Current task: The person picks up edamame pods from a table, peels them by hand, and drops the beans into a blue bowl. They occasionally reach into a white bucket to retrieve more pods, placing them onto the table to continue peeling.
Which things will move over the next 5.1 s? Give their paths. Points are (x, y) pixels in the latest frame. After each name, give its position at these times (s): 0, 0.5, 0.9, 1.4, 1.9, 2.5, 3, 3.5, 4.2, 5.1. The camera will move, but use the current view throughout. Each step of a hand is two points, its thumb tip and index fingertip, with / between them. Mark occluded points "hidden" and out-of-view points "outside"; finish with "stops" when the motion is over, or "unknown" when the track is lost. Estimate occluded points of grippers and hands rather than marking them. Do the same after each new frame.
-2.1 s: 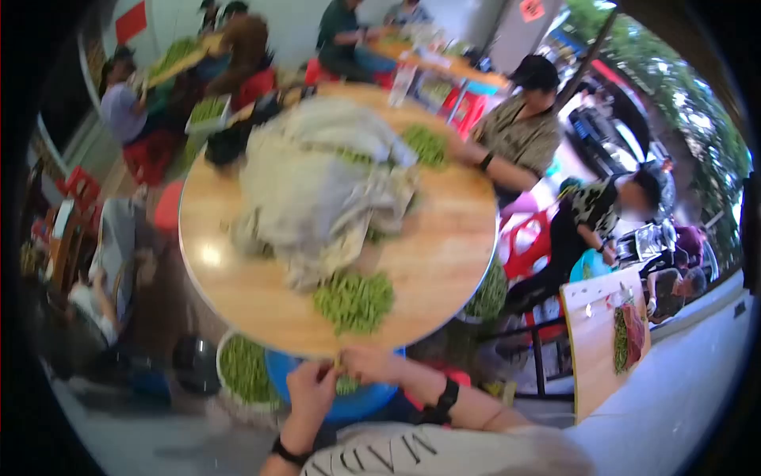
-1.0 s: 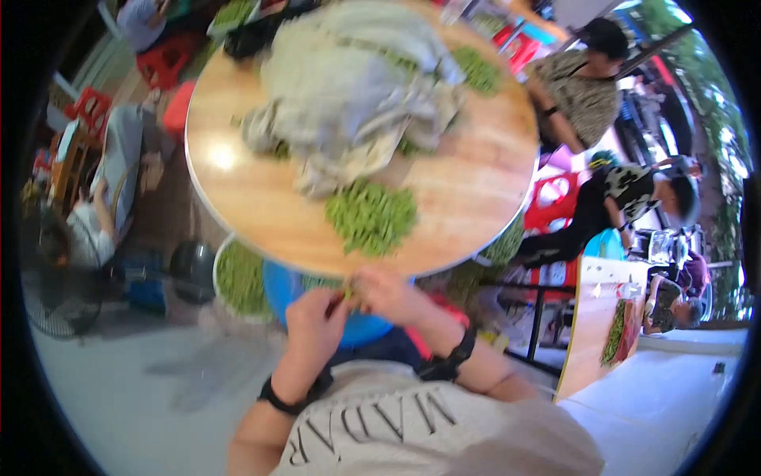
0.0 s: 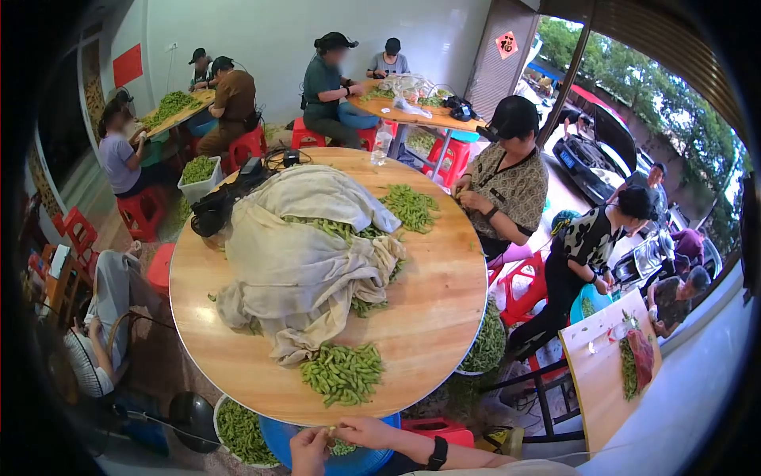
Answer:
green edamame pod: (331, 431) (339, 444) (331, 449) hidden hidden hidden hidden hidden hidden hidden
green edamame pod: hidden hidden hidden hidden (314, 418) (314, 446) (317, 461) (331, 458) (334, 437) (326, 444)
left hand: (315, 430)/(322, 433) (330, 445)/(333, 448) (329, 449)/(330, 454) (271, 450)/(268, 447) (301, 416)/(310, 422) (318, 451)/(311, 443) (320, 465)/(312, 459) (330, 460)/(329, 458) (327, 438)/(332, 445) (323, 442)/(326, 443)
right hand: (333, 435)/(340, 437) (342, 442)/(340, 436) (336, 450)/(335, 443) (337, 409)/(335, 402) (320, 415)/(318, 411) (317, 432)/(323, 452) (321, 461)/(320, 465) (332, 452)/(338, 461) (346, 431)/(343, 437) (325, 442)/(329, 441)

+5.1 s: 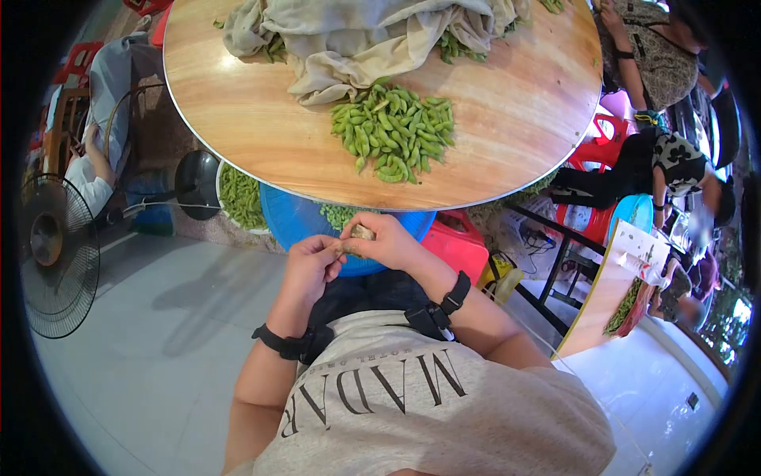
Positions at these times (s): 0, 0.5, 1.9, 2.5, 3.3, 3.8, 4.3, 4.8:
green edamame pod: hidden (365, 160) (326, 290) (328, 281) hidden hidden hidden hidden
green edamame pod: hidden hidden hidden hidden hidden (404, 174) (366, 243) (340, 277)
left hand: (340, 243)/(343, 245) (256, 220)/(250, 212) (321, 296)/(319, 287) (319, 278)/(323, 283) (279, 229)/(277, 227) (341, 208)/(344, 198) (361, 258)/(358, 243) (336, 287)/(332, 276)
right hand: (343, 246)/(349, 242) (358, 165)/(374, 166) (328, 277)/(337, 299) (333, 280)/(342, 279) (384, 209)/(388, 203) (407, 171)/(403, 171) (391, 220)/(378, 253) (346, 265)/(351, 288)

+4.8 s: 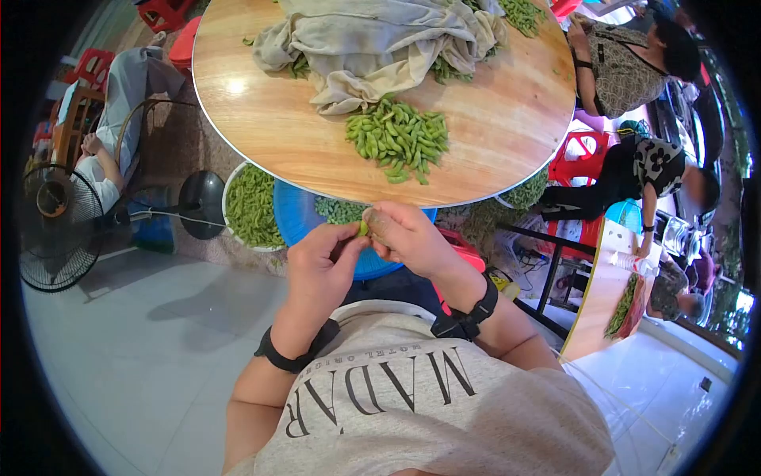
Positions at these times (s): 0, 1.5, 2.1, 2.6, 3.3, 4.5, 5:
green edamame pod: hidden hidden hidden hidden hidden (382, 229) (353, 224)
left hand: (360, 238)/(356, 229) (357, 238)/(356, 233) (356, 239)/(359, 244) (356, 235)/(358, 241) (275, 226)/(270, 220) (378, 241)/(377, 228) (344, 218)/(356, 226)
right hand: (371, 212)/(373, 239) (371, 236)/(371, 240) (376, 228)/(374, 224) (361, 237)/(363, 230) (413, 171)/(420, 170) (388, 211)/(389, 240) (358, 222)/(365, 228)

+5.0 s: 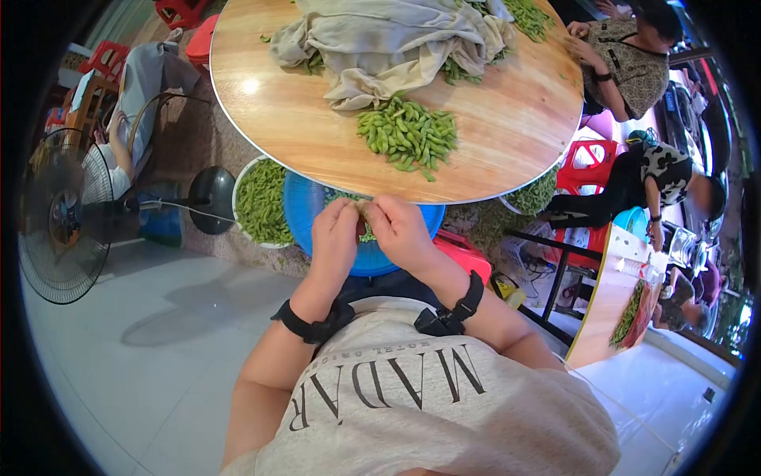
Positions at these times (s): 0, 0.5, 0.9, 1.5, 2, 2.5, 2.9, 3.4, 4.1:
green edamame pod: (361, 208) (358, 223) (354, 236) (338, 227) hidden hidden hidden hidden hidden
green edamame pod: hidden hidden hidden hidden (400, 156) (395, 188) (397, 197) (366, 208) (354, 225)
left hand: (353, 203)/(364, 212) (344, 220)/(350, 227) (345, 233)/(344, 238) (337, 222)/(337, 226) (281, 198)/(276, 192) (395, 204)/(388, 191) (392, 210)/(389, 196) (357, 203)/(366, 207) (349, 224)/(351, 228)
right hand: (366, 206)/(372, 213) (369, 214)/(368, 233) (360, 229)/(361, 224) (376, 220)/(375, 216) (403, 161)/(406, 155) (415, 168)/(406, 194) (406, 178)/(404, 210) (375, 200)/(374, 214) (362, 227)/(362, 215)

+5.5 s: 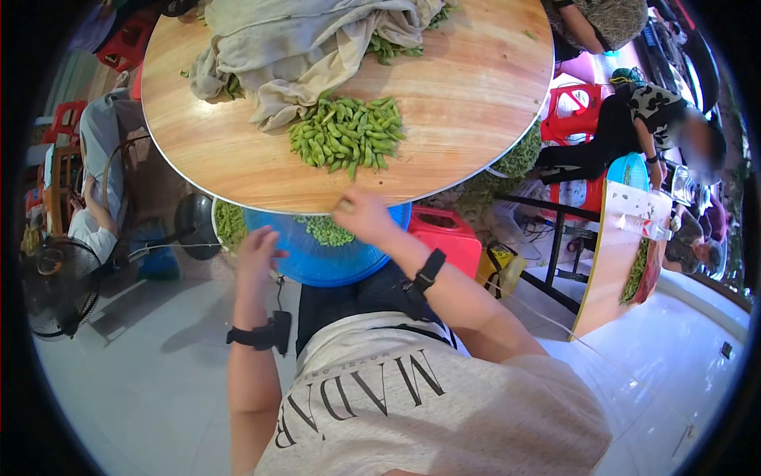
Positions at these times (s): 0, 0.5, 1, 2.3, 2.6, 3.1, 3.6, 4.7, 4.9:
green edamame pod: hidden (387, 166) hidden (318, 258) (316, 254) (316, 250) (310, 236) hidden hidden
left hand: (275, 233)/(274, 229) (225, 245)/(212, 237) (347, 238)/(351, 226) (312, 268)/(309, 266) (307, 254)/(310, 257) (314, 246)/(318, 252) (301, 234)/(308, 236) (238, 250)/(235, 248) (231, 248)/(223, 242)
right hand: (338, 213)/(340, 207) (388, 170)/(392, 159) (364, 230)/(364, 221) (319, 252)/(325, 273) (320, 255)/(323, 264) (323, 247)/(322, 241) (320, 237)/(318, 238) (356, 191)/(363, 182) (369, 156)/(378, 153)

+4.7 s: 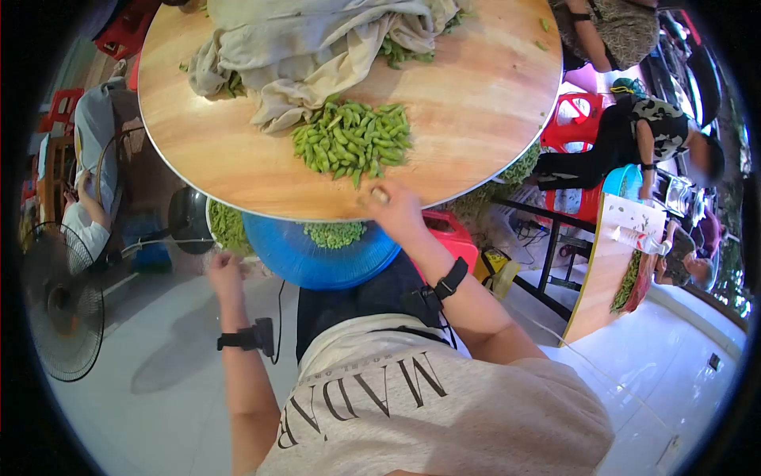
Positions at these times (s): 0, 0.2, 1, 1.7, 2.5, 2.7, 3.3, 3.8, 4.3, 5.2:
green edamame pod: hidden hidden (260, 233) (268, 269) (293, 268) (299, 268) (310, 269) (299, 257) hidden hidden
green edamame pod: hidden hidden hidden hidden hidden hidden hidden hidden (397, 158) (319, 248)
left hand: (237, 254)/(233, 252) (229, 251)/(221, 245) (260, 250)/(268, 235) (265, 285)/(262, 272) (278, 258)/(284, 267) (299, 270)/(306, 275) (313, 266)/(316, 273) (297, 260)/(299, 263) (284, 234)/(279, 224) (314, 269)/(312, 252)
right hand: (362, 202)/(369, 193) (376, 165)/(385, 162) (319, 235)/(318, 242) (268, 249)/(288, 278) (302, 259)/(311, 260) (303, 267)/(306, 256) (316, 276)/(321, 260) (343, 251)/(343, 244) (399, 165)/(402, 156) (329, 236)/(329, 259)

